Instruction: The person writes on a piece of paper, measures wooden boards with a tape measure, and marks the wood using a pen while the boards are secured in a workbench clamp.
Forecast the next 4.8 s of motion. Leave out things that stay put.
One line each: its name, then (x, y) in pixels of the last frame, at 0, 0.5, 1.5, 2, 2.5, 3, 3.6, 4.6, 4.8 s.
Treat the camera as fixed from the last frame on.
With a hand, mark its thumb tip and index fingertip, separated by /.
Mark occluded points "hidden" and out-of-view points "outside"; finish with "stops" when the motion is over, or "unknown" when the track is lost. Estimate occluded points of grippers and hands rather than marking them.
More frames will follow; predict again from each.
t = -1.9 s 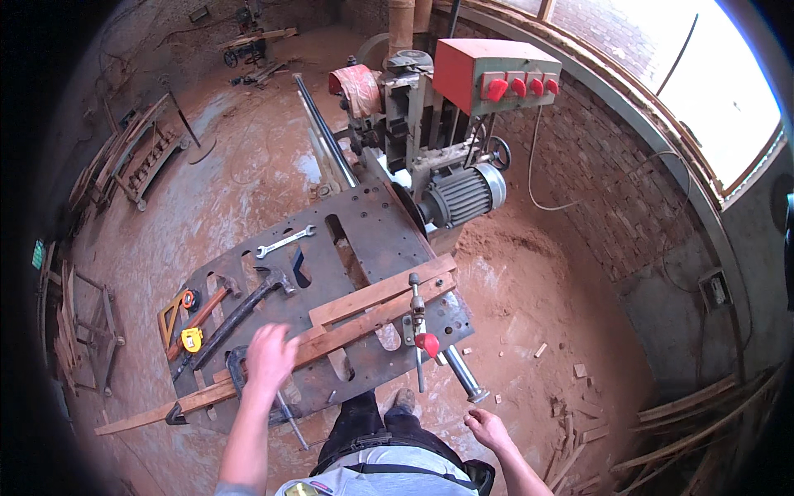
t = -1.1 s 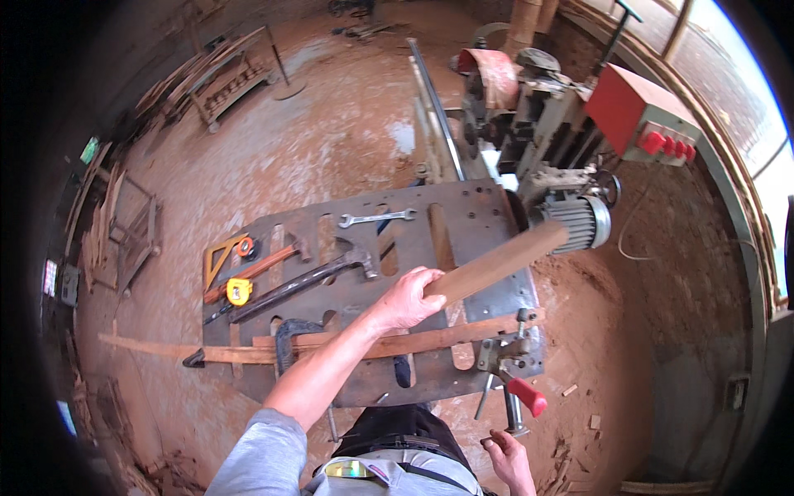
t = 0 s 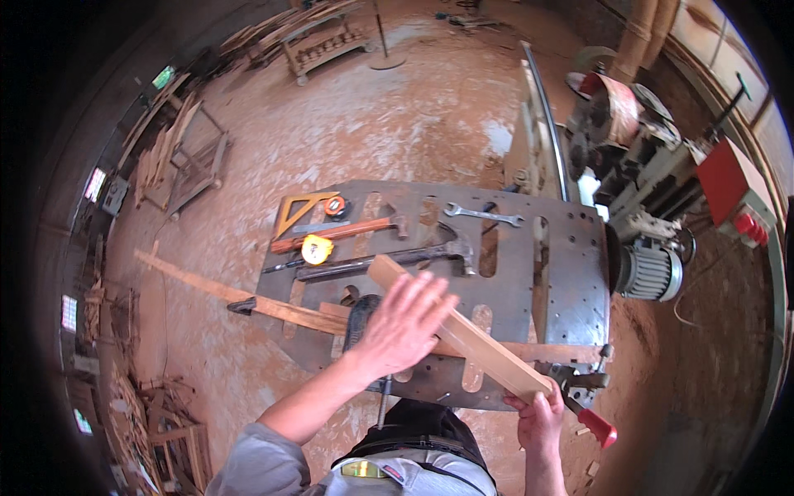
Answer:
short wooden board: (462, 335) (473, 308) (560, 334) (551, 337) (558, 333) (558, 328) (558, 323) (552, 320) (547, 301)
left hand: (429, 336)/(443, 294) (461, 330)/(466, 293) (559, 350)/(559, 324) (552, 339)/(551, 326) (535, 360)/(551, 326) (525, 357)/(547, 321) (523, 352)/(546, 318) (546, 328)/(543, 307) (534, 316)/(541, 293)
right hand: (535, 394)/(535, 376) (519, 411)/(516, 397) (512, 439)/(508, 431) (504, 441)/(500, 433) (515, 442)/(509, 440) (522, 402)/(515, 399) (521, 393)/(516, 390) (519, 412)/(517, 407) (527, 431)/(523, 427)

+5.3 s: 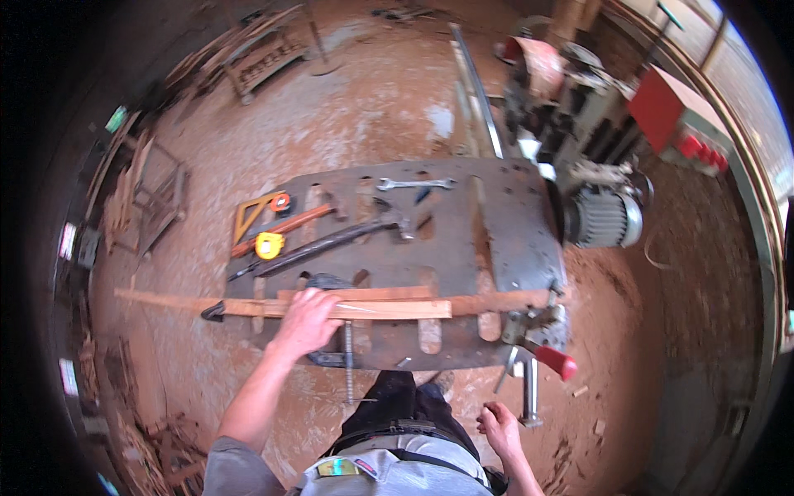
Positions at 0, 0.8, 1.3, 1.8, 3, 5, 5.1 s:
yellow tape measure: (268, 244) (270, 237) (358, 376) (399, 388) (473, 311) (341, 325) (331, 312)
left hand: (340, 325)/(338, 300) (279, 241)/(262, 230) (350, 367)/(361, 358) (343, 367)/(344, 363) (265, 299)/(269, 294) (326, 310)/(354, 310) (318, 299)/(339, 294)
right hand: (485, 410)/(482, 407) (459, 408)/(459, 405) (337, 398)/(359, 340) (387, 410)/(402, 364) (461, 310)/(470, 308) (373, 346)/(378, 309) (381, 344)/(388, 308)

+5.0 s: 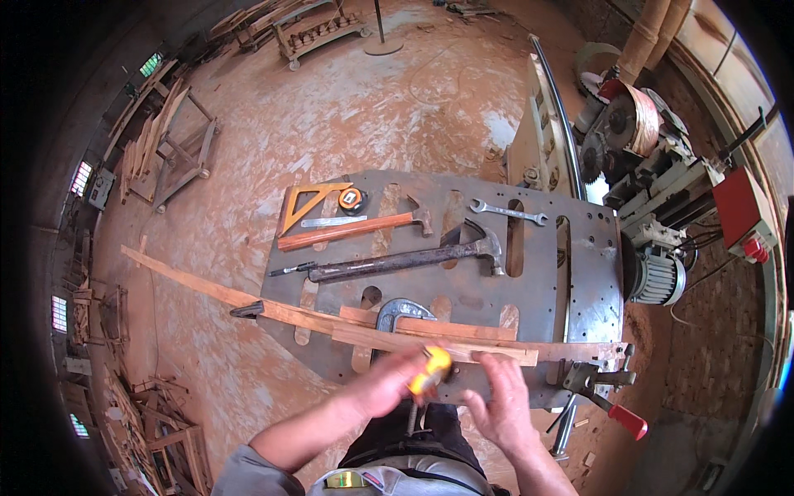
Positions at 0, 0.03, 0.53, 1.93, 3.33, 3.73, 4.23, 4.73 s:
short wooden board: (434, 346) (434, 346) (432, 349) (583, 327) (574, 336) stops
yellow tape measure: (429, 370) (418, 353) (336, 246) (333, 251) (333, 251) (333, 251) (333, 251) hidden
dark-handled claw hammer: (407, 260) (407, 260) (407, 260) (407, 260) (408, 252) (473, 192) (490, 191) (500, 192)
silver open-end wrench: (509, 212) (509, 212) (509, 212) (509, 212) (509, 212) (509, 212) (509, 212) (541, 221)
left hand: (420, 356)/(444, 353) (409, 341)/(427, 333) (349, 250)/(327, 233) (570, 343)/(576, 318) (426, 263)/(424, 247) (491, 206)/(490, 195) (508, 209)/(511, 196) (510, 225)/(507, 223)
right hand: (463, 394)/(477, 359) (470, 392)/(485, 358) (464, 372)/(479, 342) (513, 448)/(518, 440) (492, 447)/(496, 441) (482, 468)/(485, 463) (472, 479)/(475, 476) (460, 482)/(463, 480)

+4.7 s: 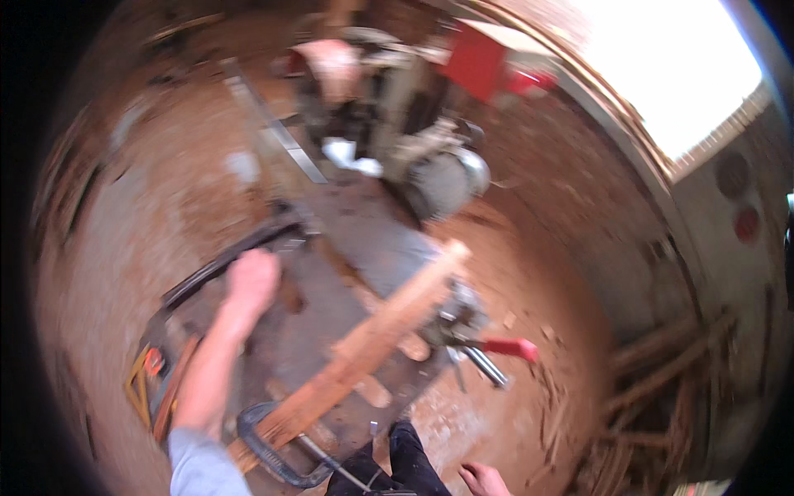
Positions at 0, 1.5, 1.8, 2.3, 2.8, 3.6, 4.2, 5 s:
silver open-end wrench: (283, 247) outside outside hidden hidden hidden hidden outside
left hand: (266, 272)/(263, 272) outside/(472, 490) outside outside outside outside outside outside
right hand: (459, 471)/(461, 465) outside outside unknown

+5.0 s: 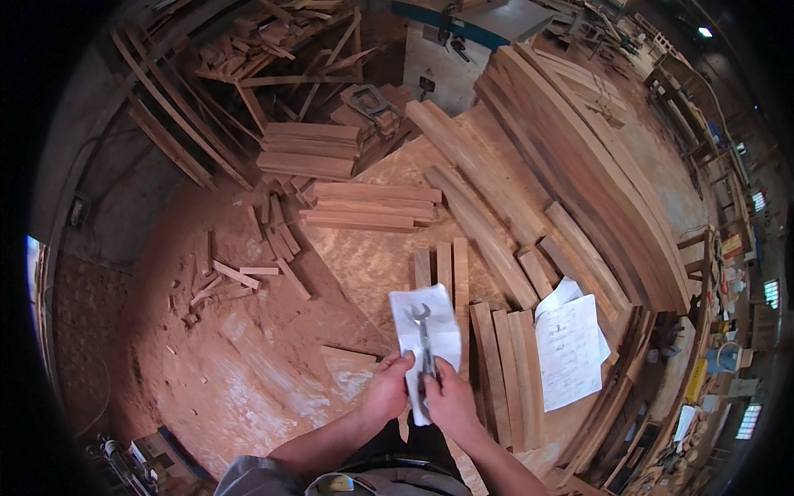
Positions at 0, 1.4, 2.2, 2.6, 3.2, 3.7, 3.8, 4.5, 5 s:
silver open-end wrench: (424, 340) (366, 292) (371, 294) (371, 294) (371, 294) (371, 294) (371, 294) (371, 294) hidden
folded white paper: (426, 341) (369, 290) (374, 291) (374, 291) (374, 291) (374, 291) (374, 291) (374, 291) hidden
pair of curved wooden boards: (433, 267) (433, 267) (433, 267) (434, 317) (440, 328) (422, 408) (406, 433) outside outside
light curved wooden board: (462, 291) (462, 291) (462, 291) (455, 314) (455, 322) (429, 391) (418, 420) outside outside
left hand: (408, 355)/(416, 349) (367, 305)/(347, 291) (426, 379)/(407, 351) (454, 376)/(408, 350) (452, 383)/(418, 357) (418, 435)/(413, 406) (392, 465)/(405, 440) outside outside
right hand: (426, 379)/(430, 367) (450, 426)/(457, 414) (469, 445)/(473, 433) (490, 463)/(492, 449) (518, 457)/(518, 445) (494, 456)/(493, 444) (476, 454)/(476, 440) outside outside

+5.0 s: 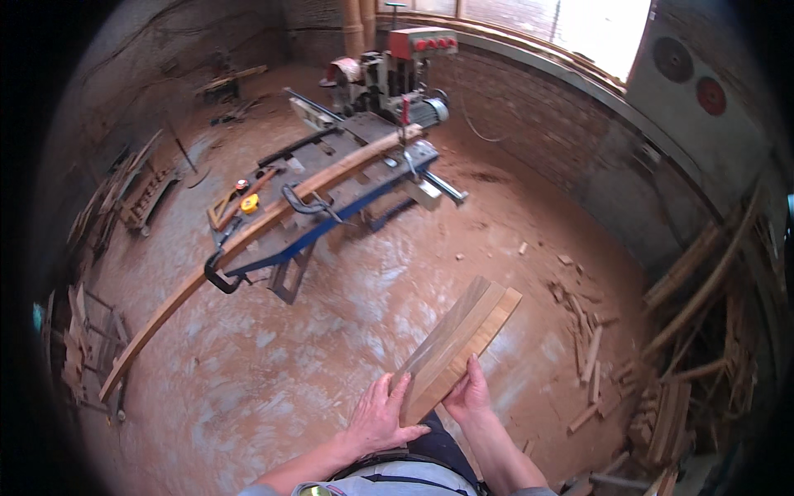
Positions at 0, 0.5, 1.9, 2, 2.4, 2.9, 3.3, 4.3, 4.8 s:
short wooden board: (372, 149) (372, 149) (372, 149) (372, 149) (372, 149) (383, 145) (386, 153) (396, 145) (387, 150)
pair of curved wooden boards: (447, 342) (364, 233) (267, 181) (270, 171) (284, 135) stops
light curved wooden board: (466, 352) (384, 235) (352, 158) (352, 153) (322, 141) (314, 139) (321, 153) (375, 141) (378, 146)
left hand: (424, 431)/(404, 377) (375, 310)/(332, 271) (266, 213)/(249, 205) (275, 200)/(258, 191) (318, 154)/(321, 139) (295, 169)/(283, 159) (302, 176)/(305, 186) (362, 158)/(355, 153) (344, 166)/(345, 165)
right hand: (472, 355)/(450, 348) (397, 241)/(381, 252) (360, 145)/(347, 156) (356, 143)/(345, 154) (332, 150)/(332, 157) (357, 159)/(361, 153) (358, 165)/(362, 162) (363, 164)/(364, 158) (370, 166)/(369, 159)

